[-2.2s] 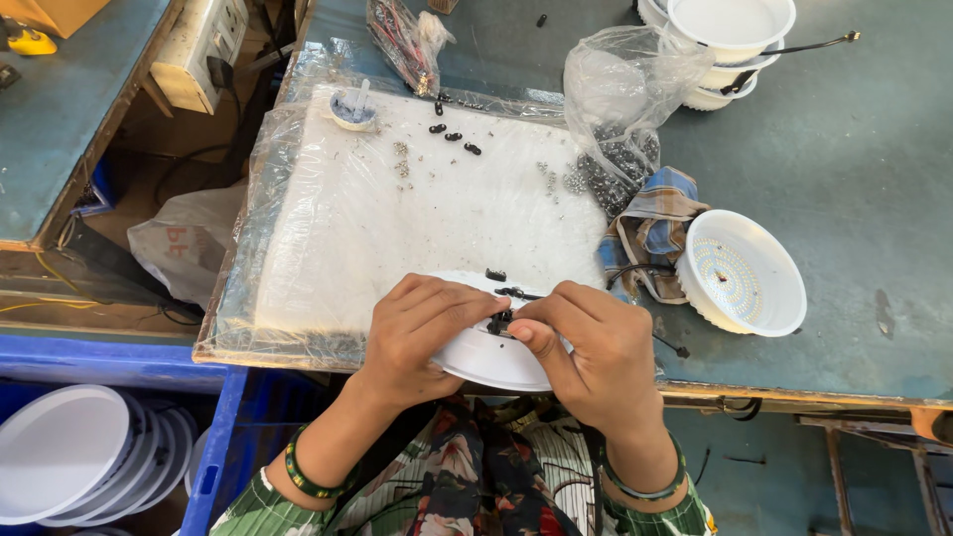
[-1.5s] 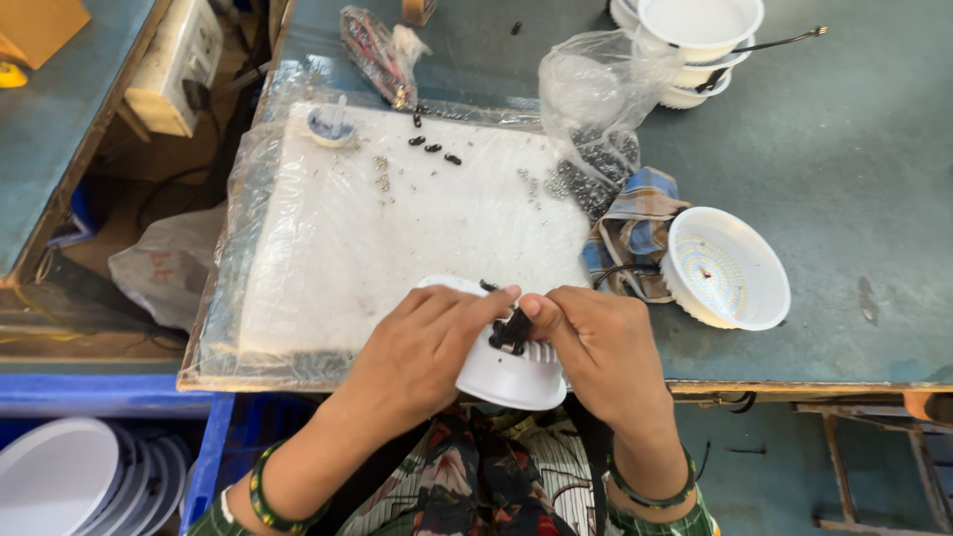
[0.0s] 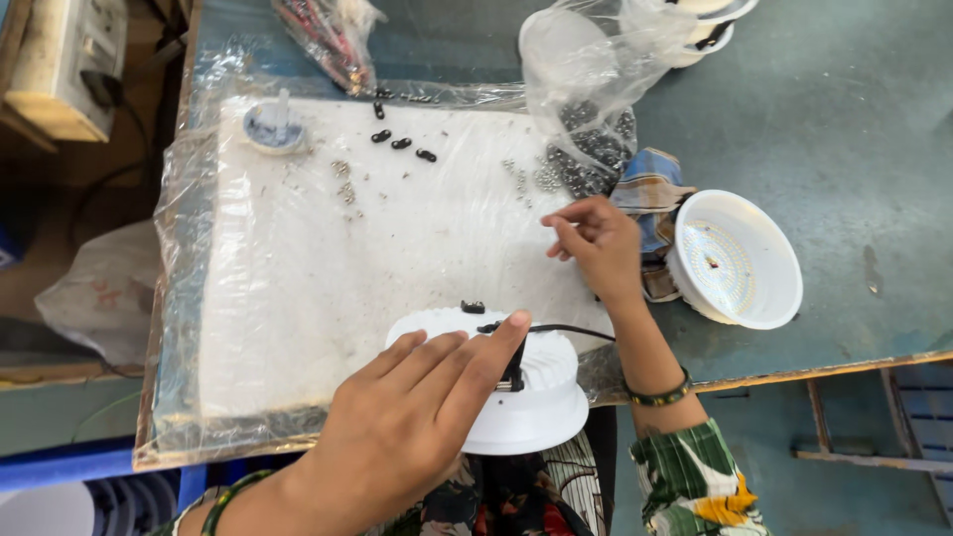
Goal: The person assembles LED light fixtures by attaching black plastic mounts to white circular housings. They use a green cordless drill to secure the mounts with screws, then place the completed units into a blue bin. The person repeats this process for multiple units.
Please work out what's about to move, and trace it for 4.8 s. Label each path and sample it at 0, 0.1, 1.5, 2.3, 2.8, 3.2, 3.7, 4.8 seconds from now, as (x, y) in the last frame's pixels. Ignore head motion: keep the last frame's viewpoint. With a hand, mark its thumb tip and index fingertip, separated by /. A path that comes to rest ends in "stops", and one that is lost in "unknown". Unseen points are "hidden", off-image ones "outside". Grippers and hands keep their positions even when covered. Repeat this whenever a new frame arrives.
white circular light housing: (506, 390) (508, 386) (546, 356) (538, 347) (536, 351) (539, 342) (535, 333) (542, 346)
black plastic mount clip: (514, 366) (523, 361) (563, 308) (546, 292) (545, 292) (539, 294) (524, 288) (531, 298)
green electric screwdriver: hidden hidden hidden hidden hidden hidden outside (799, 161)
left hand: (465, 393)/(505, 311) (471, 381)/(515, 301) (511, 352)/(557, 250) (493, 343)/(537, 238) (489, 350)/(536, 239) (484, 342)/(527, 240) (476, 332)/(513, 236) (474, 348)/(522, 244)
right hand: (555, 222)/(560, 219) (573, 227)/(578, 226) (566, 351)/(561, 330) (553, 336)/(551, 317) (547, 337)/(547, 315) (580, 298)/(583, 265) outside outside/(747, 171)

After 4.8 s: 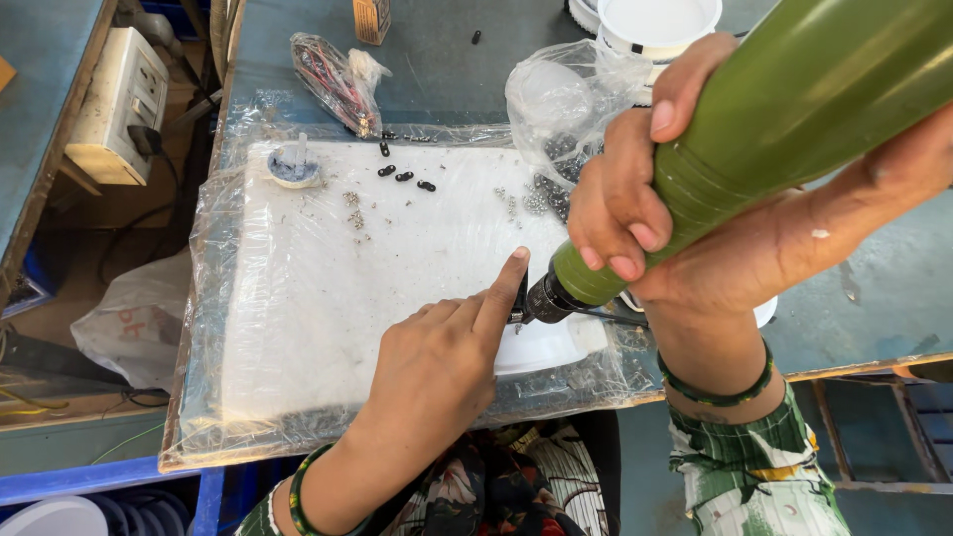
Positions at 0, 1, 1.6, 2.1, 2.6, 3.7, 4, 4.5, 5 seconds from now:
black plastic mount clip: (521, 299) (525, 294) (528, 292) (525, 291) (528, 290) (532, 283) stops
green electric screwdriver: (730, 156) (730, 158) (726, 156) (734, 161) (731, 166) (740, 183) stops
left hand: (472, 349)/(510, 249) (474, 345)/(513, 244) (480, 339)/(518, 242) (475, 341)/(513, 240) (479, 340)/(517, 241) (483, 336)/(520, 235) (482, 334)/(518, 233) (488, 332)/(520, 233) (490, 329)/(521, 231)
right hand: outside/(685, 165) outside/(697, 167) outside/(686, 168) outside/(692, 174) outside/(691, 193) outside/(693, 211) outside/(696, 212) outside/(699, 213) outside/(703, 208)

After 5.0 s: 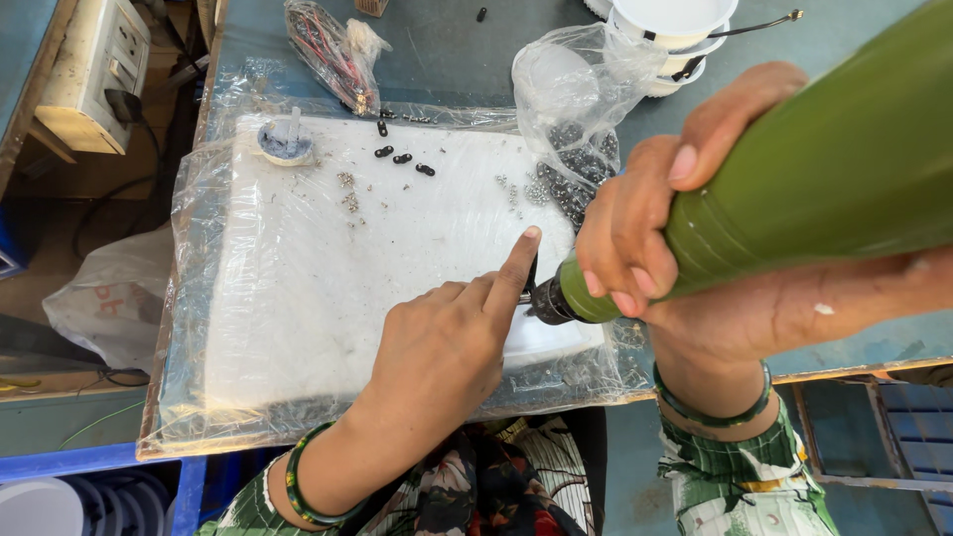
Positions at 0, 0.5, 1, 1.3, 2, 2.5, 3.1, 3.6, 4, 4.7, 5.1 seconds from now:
white circular light housing: (530, 335) (532, 335) (531, 335) (531, 336) (533, 334) (536, 336) (538, 337) (538, 332) (529, 320) (522, 311) (521, 310)
black plastic mount clip: (532, 278) (533, 277) (534, 278) (533, 278) (534, 276) (539, 280) (540, 282) (543, 273) (538, 271) (525, 262) (521, 261)
green electric screwdriver: (749, 194) (750, 194) (747, 198) (752, 202) (756, 200) (761, 201) (762, 205) (764, 206) (717, 91) (688, 93) (689, 95)
left hand: (482, 326)/(520, 228) (481, 327)/(522, 228) (482, 327)/(524, 231) (481, 329)/(522, 229) (487, 327)/(526, 227) (488, 327)/(532, 230) (488, 328)/(537, 229) (490, 315)/(538, 225) (485, 300)/(537, 217) (475, 291)/(523, 204) (469, 297)/(520, 209)
right hand: outside/(711, 216) outside/(713, 203) (951, 256)/(710, 181) (938, 287)/(711, 177) outside/(721, 202) outside/(724, 197) outside/(730, 180) outside/(708, 196) outside/(686, 111) (884, 49)/(651, 111) (833, 81)/(644, 122)

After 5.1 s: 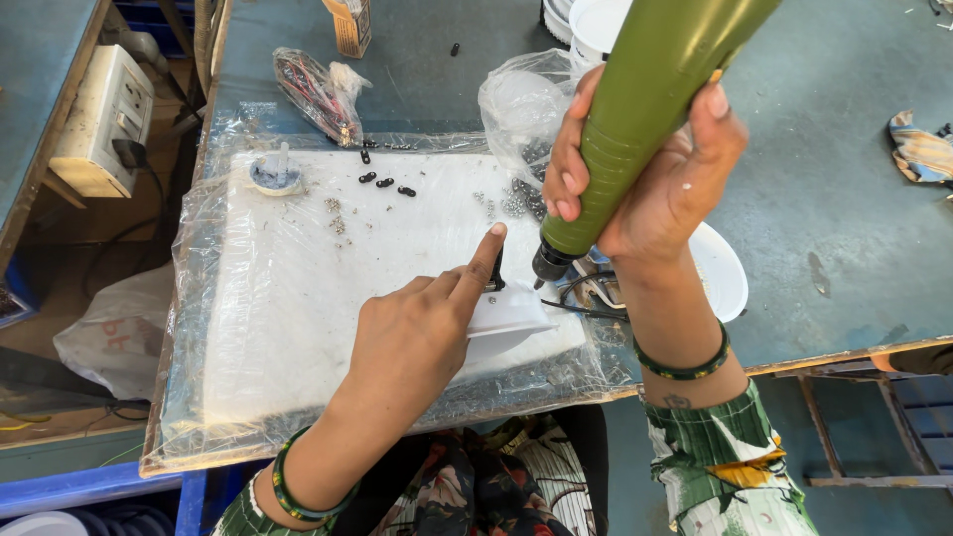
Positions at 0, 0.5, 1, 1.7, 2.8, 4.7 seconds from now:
white circular light housing: (499, 319) (499, 317) (498, 313) (455, 292) (447, 287) (427, 289)
black plastic mount clip: (496, 272) (496, 270) (496, 261) (462, 203) (448, 207) hidden
green electric screwdriver: (633, 112) (625, 109) (501, 27) hidden hidden hidden
left hand: (451, 310)/(490, 223) (450, 308)/(489, 220) (450, 302)/(488, 216) (452, 266)/(463, 161) (455, 285)/(451, 165) (438, 290)/(388, 256)
right hand: (738, 92)/(589, 138) (743, 78)/(592, 110) (627, 308)/(630, 285) (425, 369)/(517, 298) (442, 353)/(523, 300) (462, 335)/(514, 308)

